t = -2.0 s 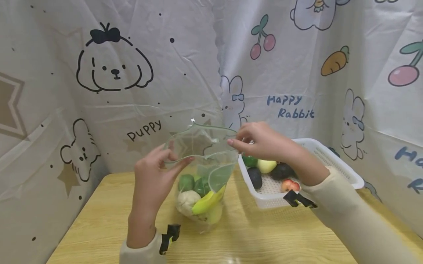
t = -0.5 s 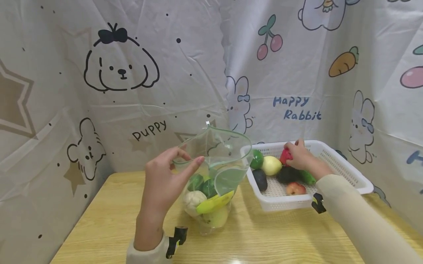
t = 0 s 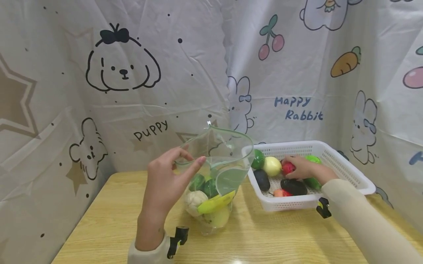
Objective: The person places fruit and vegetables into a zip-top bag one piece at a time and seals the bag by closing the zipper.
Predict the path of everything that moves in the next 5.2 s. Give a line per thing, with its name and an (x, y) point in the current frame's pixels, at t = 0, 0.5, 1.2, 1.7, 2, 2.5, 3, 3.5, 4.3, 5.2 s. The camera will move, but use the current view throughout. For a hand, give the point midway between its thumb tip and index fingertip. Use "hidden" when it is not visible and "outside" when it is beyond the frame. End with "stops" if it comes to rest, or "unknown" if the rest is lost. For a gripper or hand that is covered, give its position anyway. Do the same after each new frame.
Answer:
red pomegranate: (288, 168) (276, 146) (235, 129) (233, 135) (234, 139) (230, 176) stops
green bell pepper: (313, 182) (313, 182) (313, 182) (313, 182) (313, 182) (313, 182) (313, 182) (313, 182) (310, 178) (306, 176)
left hand: (195, 161) (195, 158) (194, 163) (204, 171) (200, 167) (200, 165) stops
right hand: (276, 170) (267, 145) (232, 125) (229, 133) (230, 135) (236, 133) (246, 133) (270, 143) (299, 178) (293, 176)

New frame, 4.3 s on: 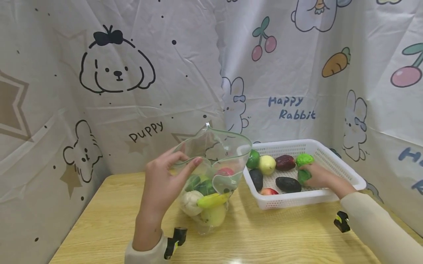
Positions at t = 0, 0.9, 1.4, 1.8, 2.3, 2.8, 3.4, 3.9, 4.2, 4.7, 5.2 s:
green bell pepper: (304, 176) (300, 174) (296, 168) (286, 151) (263, 122) (231, 129) (225, 137) (225, 139) (216, 146) (197, 183) (197, 183)
right hand: (293, 176) (288, 174) (283, 167) (274, 150) (254, 124) (223, 131) (217, 139) (218, 141) (218, 142) (223, 142) (234, 135)

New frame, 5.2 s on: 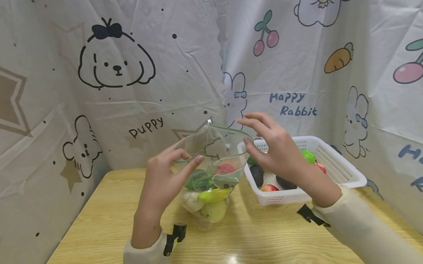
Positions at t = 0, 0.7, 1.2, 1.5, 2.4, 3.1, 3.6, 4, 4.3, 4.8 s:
red-yellow apple: (269, 188) (269, 188) (269, 188) (269, 188) (267, 188) (270, 178) (255, 122) (237, 124) (230, 129) (226, 133)
right hand: (236, 131) (260, 127) (262, 157) (257, 185) (258, 191) (259, 177) (248, 124) (231, 126) (224, 133) (221, 135)

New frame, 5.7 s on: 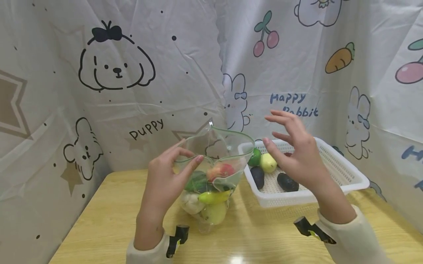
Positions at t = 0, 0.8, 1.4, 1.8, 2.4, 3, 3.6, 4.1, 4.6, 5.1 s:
red strawberry: (320, 173) (320, 173) (315, 170) (315, 171) (315, 173) (313, 167) (310, 161) (282, 133) (251, 145) (239, 156)
left hand: (195, 158) (196, 146) (193, 148) (193, 148) (189, 148) (190, 148) (197, 149) (203, 152) unknown
right hand: (258, 130) (301, 144) (306, 172) (303, 177) (303, 177) (306, 181) (296, 160) (277, 137) (248, 149) (245, 150)

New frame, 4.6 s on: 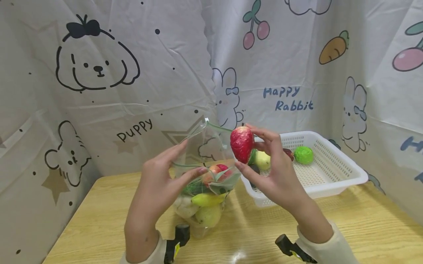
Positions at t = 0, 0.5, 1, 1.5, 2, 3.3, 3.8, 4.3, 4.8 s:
red strawberry: (242, 144) (229, 156) (232, 167) stops
pale yellow pear: (263, 161) (263, 161) (263, 161) (263, 161) (263, 161) (264, 160) (266, 163) (279, 169) (283, 182)
dark avocado: (283, 180) (283, 180) (283, 180) (283, 180) (283, 180) (283, 180) (301, 175) (317, 171) (310, 168)
right hand: (238, 148) (235, 149) (238, 148) (250, 141) (263, 135) (264, 170) (265, 176) (278, 175) (271, 178)

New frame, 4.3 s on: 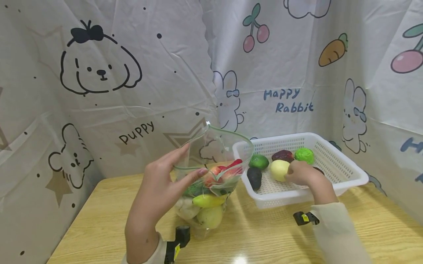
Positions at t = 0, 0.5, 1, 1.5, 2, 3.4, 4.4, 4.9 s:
pale yellow pear: (280, 170) (283, 183) (282, 184) (283, 181) (283, 156) (200, 166) stops
dark avocado: (317, 172) (308, 170) stops
right hand: (279, 176) (272, 179) (270, 184) (272, 180) (271, 155) (234, 150) (226, 151) (226, 140)

